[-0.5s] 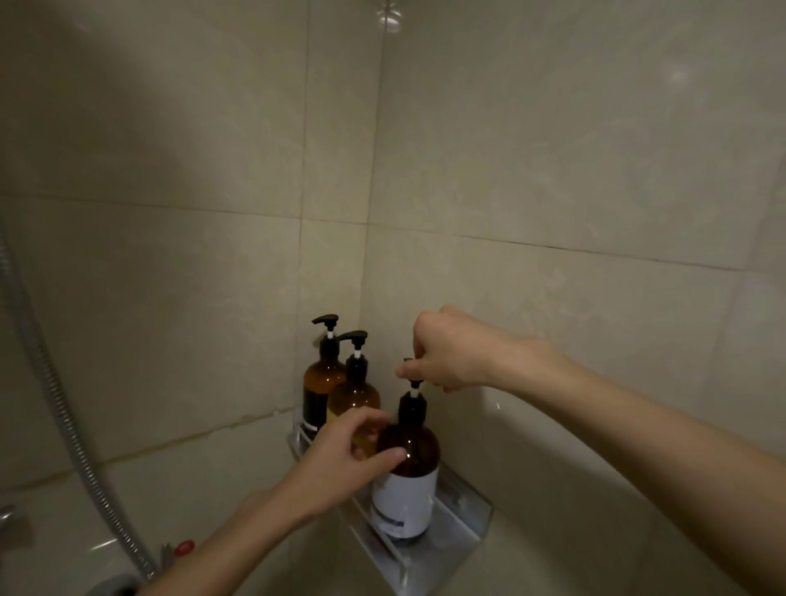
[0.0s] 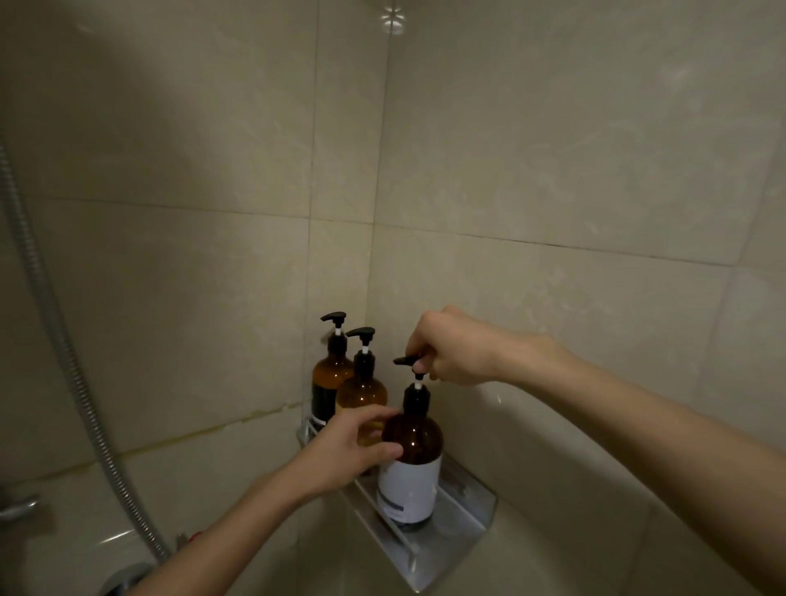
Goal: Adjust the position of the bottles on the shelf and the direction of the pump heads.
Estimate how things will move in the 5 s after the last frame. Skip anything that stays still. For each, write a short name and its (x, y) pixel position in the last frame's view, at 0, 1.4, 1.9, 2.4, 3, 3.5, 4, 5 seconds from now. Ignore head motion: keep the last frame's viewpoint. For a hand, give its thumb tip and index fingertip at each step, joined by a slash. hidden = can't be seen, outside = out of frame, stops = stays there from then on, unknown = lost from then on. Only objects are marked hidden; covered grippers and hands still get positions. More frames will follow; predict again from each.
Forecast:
amber pump bottle with white label: (410, 457) (398, 449) (398, 445) stops
left hand: (402, 447)/(408, 407) (354, 404)/(341, 373) (368, 412)/(350, 369) (360, 410)/(350, 367) (360, 410)/(350, 366) (361, 409)/(350, 364) (361, 411)/(351, 368) (401, 441)/(379, 393)
right hand: (410, 359)/(405, 358) (404, 445)/(410, 377) (392, 460)/(391, 409) (394, 453)/(383, 400) (381, 454)/(389, 396) (369, 452)/(395, 398) (376, 446)/(393, 397) (389, 345)/(380, 341)

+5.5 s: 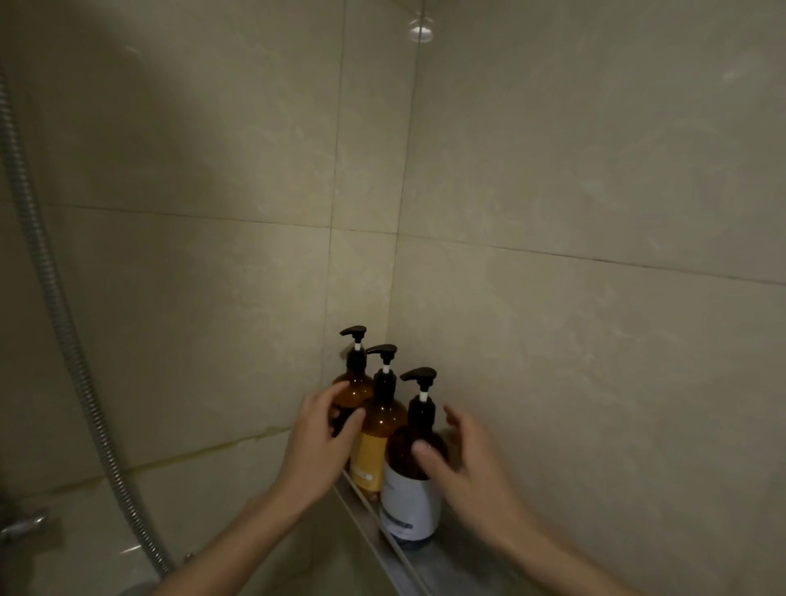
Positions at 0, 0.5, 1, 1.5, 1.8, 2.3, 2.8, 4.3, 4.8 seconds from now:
left hand: (361, 409)/(353, 379) (381, 427)/(369, 393) (369, 422)/(360, 385) (379, 432)/(366, 390) (377, 428)/(368, 391) (348, 408)/(349, 374) (352, 402)/(347, 376) (364, 436)/(352, 399) (374, 457)/(360, 403)
right hand: (409, 445)/(430, 396) (390, 494)/(424, 432) (430, 337)/(420, 317) (384, 349)/(374, 346) (385, 349)/(373, 348) (357, 327)/(338, 310) (351, 333)/(343, 330) (442, 352)/(444, 328) (407, 489)/(424, 434)

